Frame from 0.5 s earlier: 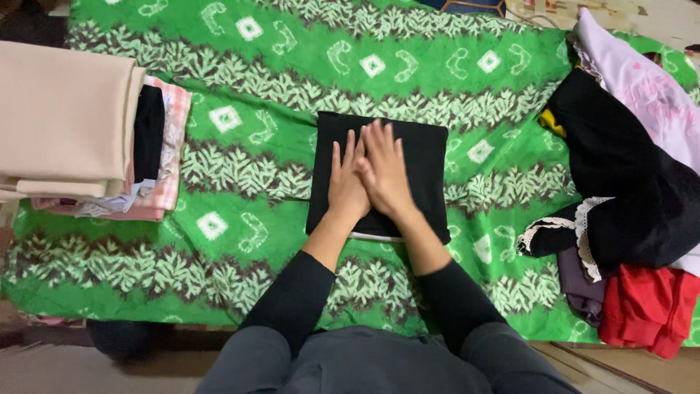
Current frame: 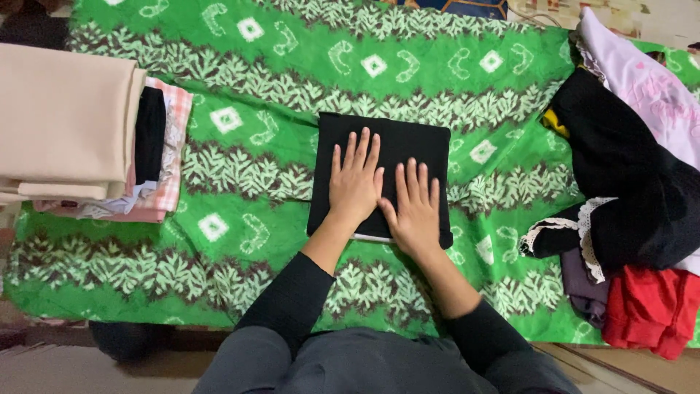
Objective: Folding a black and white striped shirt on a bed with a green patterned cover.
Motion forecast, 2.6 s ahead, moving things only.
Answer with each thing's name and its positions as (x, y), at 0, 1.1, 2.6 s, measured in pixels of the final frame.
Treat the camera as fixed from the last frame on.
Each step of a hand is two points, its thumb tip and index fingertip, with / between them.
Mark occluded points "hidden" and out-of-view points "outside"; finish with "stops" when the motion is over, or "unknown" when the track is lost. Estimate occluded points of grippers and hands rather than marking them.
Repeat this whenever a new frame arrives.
left hand: (381, 168)/(376, 134) (369, 216)/(356, 182) (375, 156)/(370, 120)
right hand: (381, 200)/(402, 166) (366, 155)/(365, 126) (366, 145)/(378, 108)

